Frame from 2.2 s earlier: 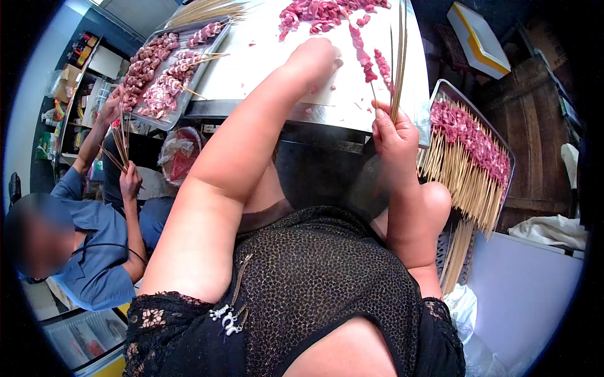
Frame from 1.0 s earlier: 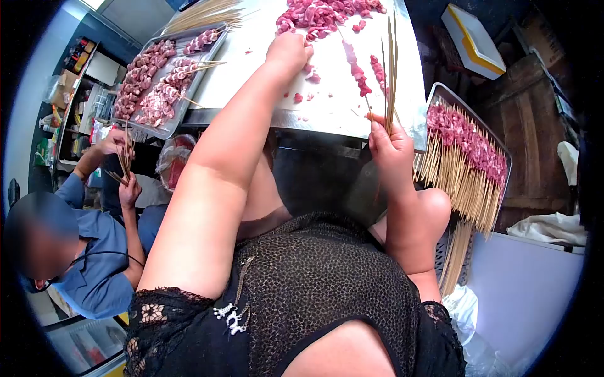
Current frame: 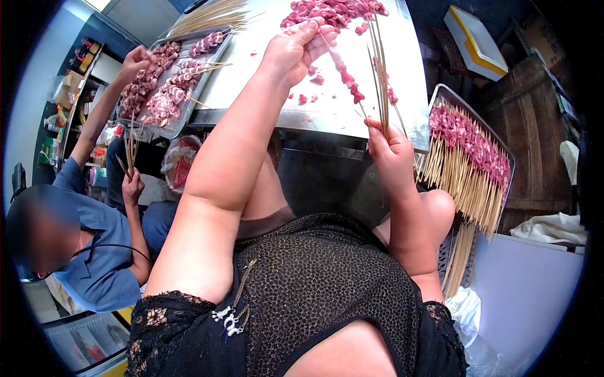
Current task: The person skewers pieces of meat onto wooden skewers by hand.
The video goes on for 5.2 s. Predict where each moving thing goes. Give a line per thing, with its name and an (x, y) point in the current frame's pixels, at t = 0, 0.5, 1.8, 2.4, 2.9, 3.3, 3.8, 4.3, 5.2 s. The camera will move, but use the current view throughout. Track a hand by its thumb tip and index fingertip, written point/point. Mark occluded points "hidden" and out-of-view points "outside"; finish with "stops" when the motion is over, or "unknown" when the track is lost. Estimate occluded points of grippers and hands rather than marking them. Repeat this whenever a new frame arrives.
bundle of wooden skewers: (382, 92) (383, 92) (375, 90) (445, 67) (471, 122) (426, 76) (379, 87) (374, 88) (372, 84)
wooden meat skewer: (347, 79) (348, 79) (348, 80) (417, 56) (395, 91) stops
small raw meat piece: hidden hidden hidden hidden hidden (305, 51) (305, 42) (318, 42) hidden
left hand: (312, 23)/(322, 22) (318, 24)/(327, 22) (331, 36)/(341, 41) (299, 13)/(314, 18) (303, 74)/(302, 72) (302, 62)/(305, 56) (299, 47)/(304, 43) (311, 40)/(323, 43) (317, 34)/(331, 38)
right hand: (372, 129)/(365, 122) (374, 130)/(368, 123) (368, 129)/(363, 120) (430, 122)/(427, 109) (454, 161)/(450, 153) (419, 127)/(408, 125) (368, 124)/(363, 119) (368, 127)/(364, 119) (364, 123)/(360, 116)

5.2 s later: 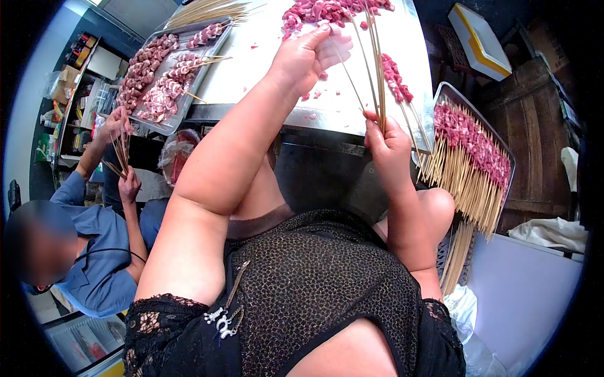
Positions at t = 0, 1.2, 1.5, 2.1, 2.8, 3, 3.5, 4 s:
bundle of wooden skewers: (379, 83) (380, 84) (381, 84) (381, 85) (375, 83) (375, 84) (397, 80) (411, 85)
wooden meat skewer: (348, 75) (346, 78) (347, 78) (349, 80) (341, 80) (341, 83) (366, 65) (378, 64)
left hand: (323, 28)/(338, 33) (310, 25)/(310, 16) (320, 29)/(319, 21) (316, 26)/(315, 17) (318, 35)/(329, 39) (322, 39)/(333, 42) (376, 78)/(386, 89) (330, 35)/(331, 27)
right hand: (369, 123)/(365, 115) (369, 125)/(364, 119) (372, 125)/(365, 118) (372, 126)/(366, 120) (363, 126)/(358, 119) (362, 127)/(355, 120) (377, 116)/(372, 107) (388, 119)/(383, 110)

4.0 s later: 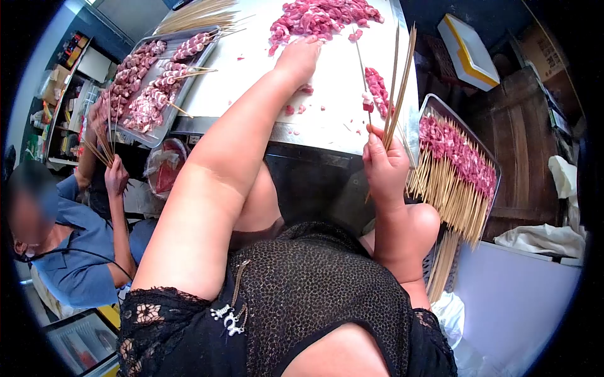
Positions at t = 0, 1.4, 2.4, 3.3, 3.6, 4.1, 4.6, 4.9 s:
bundle of wooden skewers: (397, 102) (363, 103) (368, 105) (370, 103) (374, 101) (397, 100) (382, 104) (372, 103)
wooden meat skewer: (364, 80) (328, 92) (331, 94) (338, 92) (345, 92) (363, 83) (348, 90) (339, 92)
small raw meat piece: (368, 107) (341, 117) (343, 116) (347, 113) (351, 113) (369, 108) (357, 112) (348, 115)
pink raw meat piece: hidden (301, 44) (301, 37) (319, 41) (336, 55) (363, 79) (347, 86) (338, 90)
pink raw meat piece: hidden hidden hidden hidden hidden (314, 54) (314, 47) (314, 40)
left hand: (317, 48)/(319, 40) (297, 47)/(309, 44) (292, 34)/(306, 36) (318, 44)/(330, 47) (335, 53)/(344, 58) (322, 58)/(317, 54) (314, 43)/(320, 42) (309, 39)/(320, 39)
right hand: (372, 136)/(368, 127) (352, 144)/(346, 138) (356, 144)/(352, 138) (357, 142)/(352, 135) (358, 141)/(353, 134) (375, 138)/(370, 128) (367, 141)/(361, 134) (361, 142)/(356, 136)

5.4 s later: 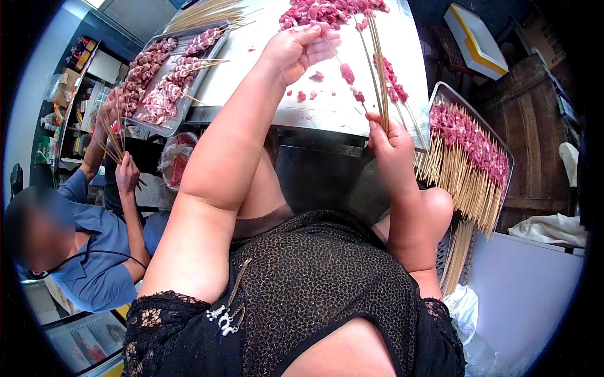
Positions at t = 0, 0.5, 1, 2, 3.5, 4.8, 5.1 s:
wooden meat skewer: (348, 76) (352, 76) (349, 76) (344, 76) (352, 77) (396, 83) (396, 83)
pink raw meat piece: (324, 29) (333, 36) (334, 46) (336, 64) hidden hidden hidden
left hand: (315, 27)/(327, 29) (327, 34)/(339, 38) (315, 83)/(314, 75) (312, 28)/(324, 30) (326, 23)/(349, 32) (288, 61)/(283, 51) (281, 45)/(291, 35)

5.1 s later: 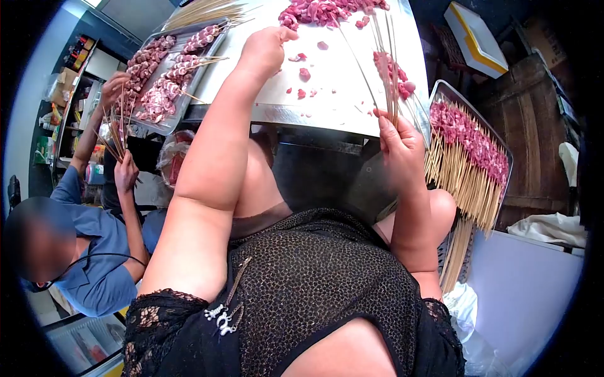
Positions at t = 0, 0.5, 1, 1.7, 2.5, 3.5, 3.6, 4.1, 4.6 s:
bundle of wooden skewers: (392, 80) (378, 88) (374, 88) (377, 86) (392, 76) (374, 85) (375, 85) (379, 83) (389, 79)
wooden meat skewer: (360, 68) (344, 84) (337, 78) (344, 77) (360, 65) (338, 78) (339, 78) (346, 76) (359, 69)
red raw meat piece: (288, 35) (303, 35) (305, 29) (319, 29) (359, 63) (339, 80) (340, 80) (346, 76) (361, 73)
pink raw meat piece: hidden hidden hidden hidden hidden (307, 24) (308, 24) (324, 27) (358, 60)
left hand: (281, 43)/(290, 32) (303, 39)/(311, 43) (298, 28)/(311, 29) (308, 27)/(323, 29) (364, 70)/(370, 77) (297, 22)/(311, 23) (298, 23)/(312, 23) (309, 24)/(325, 28) (353, 54)/(365, 59)
right hand: (384, 119)/(374, 118) (369, 125)/(364, 119) (366, 127)/(363, 119) (369, 123)/(367, 115) (378, 112)/(373, 104) (365, 124)/(361, 117) (366, 122)/(363, 116) (369, 121)/(367, 114) (372, 118)/(367, 111)

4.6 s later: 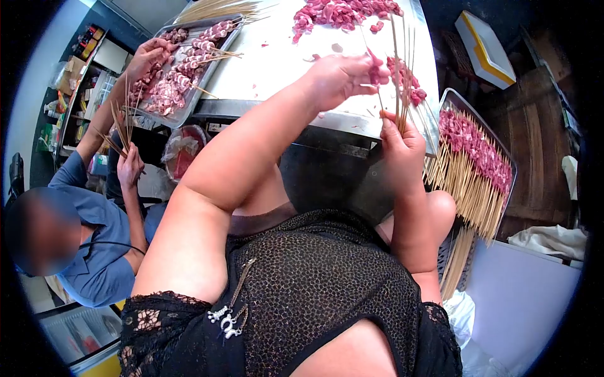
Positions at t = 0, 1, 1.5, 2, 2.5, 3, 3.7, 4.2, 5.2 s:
bundle of wooden skewers: (403, 85) (389, 91) (393, 91) (396, 91) (415, 93) (405, 92) (414, 97) (420, 115) (407, 110)
wooden meat skewer: (375, 73) (353, 78) (359, 78) (361, 79) (385, 77) (370, 73) (382, 78) (374, 98) (362, 96)
pile of raw meat pieces: (343, 12) (343, 12) (343, 12) (343, 12) (343, 12) (363, 3) (343, 29) (349, 18) (315, 50)
red raw meat piece: (376, 77) (356, 85) (360, 83) (363, 83) (385, 80) (374, 84) (383, 88) (381, 109) (371, 109)
pink raw meat piece: (375, 64) (351, 74) (355, 71) (359, 72) (384, 68) (371, 73) (381, 77) (375, 100) (364, 99)
left hand: (370, 58)/(381, 64) (320, 26)/(329, 27) (323, 25)/(333, 27) (338, 36)/(348, 36) (356, 18)/(354, 11) (346, 9)/(344, 0) (356, 39)/(345, 19) (412, 13)/outside (354, 2)/outside
right hand: (385, 123)/(380, 115) (379, 126)/(374, 121) (379, 126)/(376, 119) (384, 125)/(380, 117) (394, 125)/(393, 117) (393, 122)/(392, 115) (394, 135)/(394, 128) (397, 139)/(398, 128) (392, 143)/(392, 132)

